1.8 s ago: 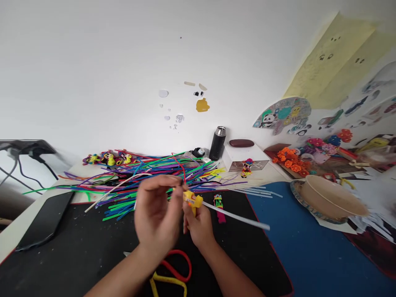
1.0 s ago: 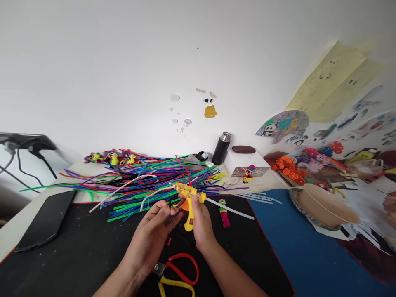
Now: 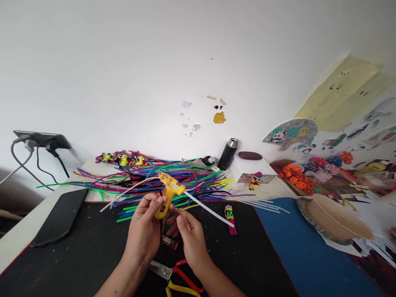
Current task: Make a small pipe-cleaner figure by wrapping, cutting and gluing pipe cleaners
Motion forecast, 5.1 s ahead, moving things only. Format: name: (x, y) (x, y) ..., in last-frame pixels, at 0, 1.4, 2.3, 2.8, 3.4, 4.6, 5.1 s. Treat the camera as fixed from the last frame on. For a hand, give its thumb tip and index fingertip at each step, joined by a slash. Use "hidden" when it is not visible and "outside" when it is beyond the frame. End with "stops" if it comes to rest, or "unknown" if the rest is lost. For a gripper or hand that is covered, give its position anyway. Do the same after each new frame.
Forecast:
yellow hot glue gun: (170, 191) (178, 209) (179, 215) (174, 210) (173, 210) (187, 213) (198, 201)
small black pipe-cleaner piece: hidden hidden hidden hidden hidden (175, 234) (170, 195)
left hand: (167, 198)/(157, 200) (168, 215)/(158, 218) (169, 220)/(159, 224) (167, 216)/(155, 220) (168, 217)/(154, 224) (177, 235)/(169, 245) (173, 198)/(162, 199)
right hand: (180, 213)/(171, 211) (177, 231)/(185, 211) (183, 223)/(185, 214) (184, 232)/(187, 218) (191, 219)/(190, 239) (189, 218)/(186, 233) (201, 203)/(190, 208)

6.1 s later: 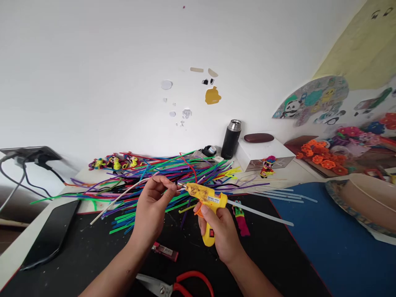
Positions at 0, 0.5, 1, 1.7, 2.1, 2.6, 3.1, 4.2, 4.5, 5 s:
right hand: (202, 203)/(192, 215) (203, 207)/(198, 218) (202, 208)/(200, 224) stops

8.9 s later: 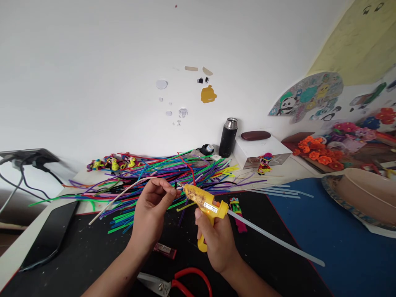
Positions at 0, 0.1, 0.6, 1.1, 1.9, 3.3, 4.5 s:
yellow hot glue gun: (206, 206) (206, 206) (204, 206) (205, 207) (206, 204) (147, 263) (147, 269)
small black pipe-cleaner piece: (176, 186) (176, 186) (175, 187) (175, 187) (162, 181) (136, 172) (155, 175)
small black pipe-cleaner piece: hidden hidden hidden hidden hidden (178, 228) (190, 221)
left hand: (176, 188)/(168, 188) (175, 188)/(168, 189) (176, 188)/(167, 188) (175, 188)/(167, 188) (164, 184)/(154, 183) (140, 178)/(126, 176) (156, 179)/(147, 178)
right hand: (197, 208)/(197, 225) (197, 207)/(198, 225) (196, 209)/(198, 226) (192, 208)/(198, 224) (196, 203)/(197, 218) (153, 274)/(156, 280) (205, 222)/(203, 222)

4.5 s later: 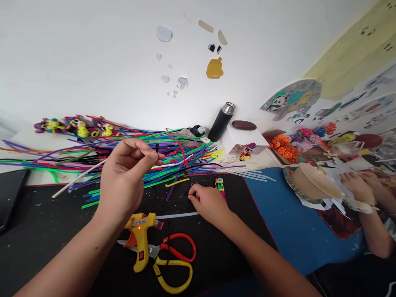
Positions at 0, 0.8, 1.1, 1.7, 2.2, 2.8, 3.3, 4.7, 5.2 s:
small black pipe-cleaner piece: (157, 148) (168, 157) (176, 161) (182, 167) (182, 168) (182, 168) stops
small black pipe-cleaner piece: (189, 196) (194, 181) (217, 172) (221, 176) (215, 176) (220, 176) (218, 176) stops
left hand: (159, 152)/(148, 150) (170, 158)/(159, 157) (178, 164)/(167, 163) (183, 170)/(173, 169) (183, 170)/(171, 168) (184, 171)/(171, 166) (184, 173)/(173, 169) (183, 174)/(173, 170) (185, 175)/(174, 172)
right hand: (191, 197)/(189, 197) (187, 178)/(189, 183) (192, 170)/(193, 175) (191, 167)/(190, 173) (188, 167)/(187, 173) (189, 167)/(187, 174) (187, 168)/(187, 175) (189, 170)/(187, 175) (188, 173)/(186, 175)

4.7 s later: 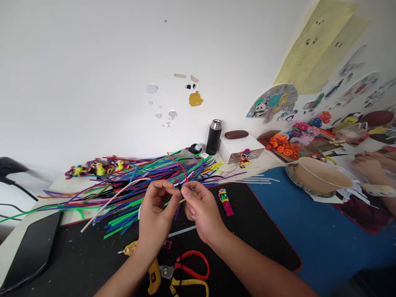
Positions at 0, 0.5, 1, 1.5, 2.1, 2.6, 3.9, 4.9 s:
small black pipe-cleaner piece: (179, 187) (179, 188) (181, 188) (182, 188) (181, 189) (182, 188) (181, 199) (182, 197)
small black pipe-cleaner piece: (181, 187) (181, 188) (183, 188) (184, 188) (183, 189) (184, 188) (183, 200) (185, 198)
left hand: (180, 191)/(171, 189) (182, 192)/(173, 191) (183, 192)/(175, 190) (183, 192)/(176, 189) (181, 194)/(175, 189) (181, 194)/(176, 188) (181, 200)/(185, 196) (182, 197)/(181, 196)
right hand: (182, 186)/(184, 191) (182, 189)/(183, 191) (184, 190)/(185, 191) (184, 188)/(186, 191) (184, 190)/(185, 192) (185, 189)/(186, 192) (182, 201)/(186, 206) (186, 195)/(184, 207)

